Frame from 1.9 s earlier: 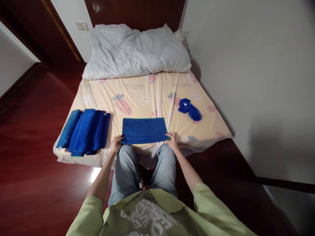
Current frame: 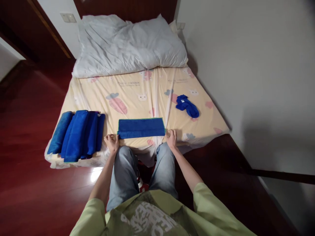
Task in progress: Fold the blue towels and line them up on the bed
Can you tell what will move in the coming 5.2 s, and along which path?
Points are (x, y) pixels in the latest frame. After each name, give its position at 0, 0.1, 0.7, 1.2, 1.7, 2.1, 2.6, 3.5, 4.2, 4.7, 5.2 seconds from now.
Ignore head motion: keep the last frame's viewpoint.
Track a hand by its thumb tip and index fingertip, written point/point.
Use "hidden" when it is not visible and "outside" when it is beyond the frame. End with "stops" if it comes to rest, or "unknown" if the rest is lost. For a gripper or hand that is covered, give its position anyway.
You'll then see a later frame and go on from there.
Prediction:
blue towel with green trim: (142, 128) (141, 128) (141, 131) (141, 130) (141, 130) (141, 132) (141, 132) (141, 129) (141, 125) (143, 125) (129, 133)
left hand: (118, 135)/(116, 135) (121, 137)/(120, 134) (120, 141)/(125, 135) (119, 138)/(119, 134) (118, 134)/(117, 134) (119, 136)/(117, 136) (121, 138)/(123, 136) (120, 133)/(120, 130) (120, 126)/(118, 126) (121, 130)/(123, 130) unknown
right hand: (166, 133)/(165, 132) (164, 135)/(162, 131) (164, 138)/(158, 132) (165, 135)/(163, 132) (165, 131)/(165, 132) (165, 132)/(165, 132) (163, 135)/(159, 130) (163, 129)/(163, 127) (162, 125)/(166, 123) (158, 129)/(156, 126) (144, 119)/(141, 119)

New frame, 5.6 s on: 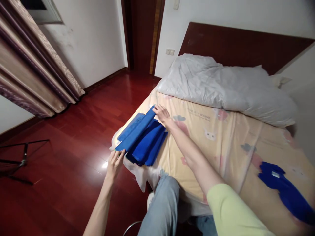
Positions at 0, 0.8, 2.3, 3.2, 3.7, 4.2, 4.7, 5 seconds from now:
royal blue towel with white tag: (285, 189) (285, 189) (298, 200) (222, 208) (164, 186) (165, 183) (221, 176) (231, 169)
left hand: (123, 156)/(127, 150) (169, 218)/(175, 203) (179, 187)/(181, 181) outside unknown
right hand: (156, 111)/(152, 113) outside outside outside (225, 233)/(220, 227) outside/(256, 234) outside unknown

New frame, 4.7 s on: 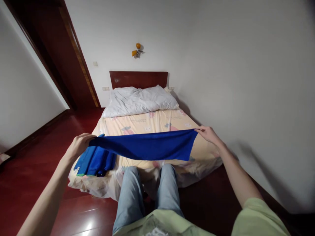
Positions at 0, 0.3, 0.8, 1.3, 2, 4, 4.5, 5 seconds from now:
royal blue towel with white tag: (147, 146) (149, 140) (156, 148) (158, 141) (153, 147) (152, 154) (152, 149) (152, 149)
left hand: (93, 137)/(96, 137) (101, 128)/(102, 125) (104, 138)/(105, 138) (121, 126)/(121, 128) (122, 158)/(124, 157) (127, 138)/(126, 138) (135, 140)/(132, 137) (132, 157)/(130, 152)
right hand: (194, 129)/(193, 130) (203, 128)/(203, 128) (213, 136)/(213, 136) (197, 125)/(199, 125) (187, 154)/(185, 154) unknown

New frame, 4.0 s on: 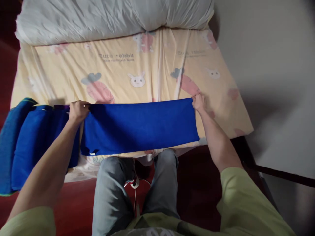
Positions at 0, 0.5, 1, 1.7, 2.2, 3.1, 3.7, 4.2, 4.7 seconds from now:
left hand: (89, 105)/(90, 104) (106, 111)/(101, 103) (104, 146)/(100, 135) (136, 203)/(138, 197) (139, 201)/(141, 199) (139, 155)/(142, 155) (145, 103)/(141, 103) (145, 96)/(141, 100) (147, 99)/(144, 101)

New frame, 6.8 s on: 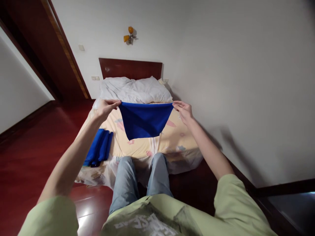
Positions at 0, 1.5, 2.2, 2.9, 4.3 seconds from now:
royal blue towel with white tag: (146, 120) (138, 137) (138, 139) (138, 142) (139, 138)
left hand: (121, 102)/(120, 103) (128, 150)/(125, 153) (126, 148)/(124, 152) (127, 129)/(127, 130) (134, 132)/(133, 129)
right hand: (172, 104)/(174, 102) (151, 146)/(154, 147) (153, 144)/(153, 145) (147, 129)/(147, 129) (144, 129)/(144, 126)

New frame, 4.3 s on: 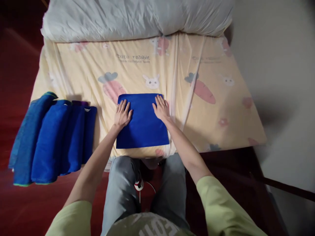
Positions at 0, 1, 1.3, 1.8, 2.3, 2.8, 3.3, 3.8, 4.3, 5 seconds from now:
left hand: (133, 111)/(132, 103) (122, 152)/(128, 143) (119, 151)/(124, 142) (116, 154)/(120, 145) (116, 149)/(121, 144) (118, 147)/(120, 146) (117, 146)/(118, 145) (118, 146)/(118, 145) (126, 150)/(130, 145) (123, 147)/(131, 137)
right hand: (153, 104)/(153, 97) (167, 148)/(161, 140) (168, 145)/(161, 139) (172, 149)/(165, 143) (172, 145)/(166, 142) (174, 143)/(173, 145) (172, 142)/(170, 145) (171, 141)/(169, 143) (168, 149)/(163, 142) (166, 145)/(158, 137)

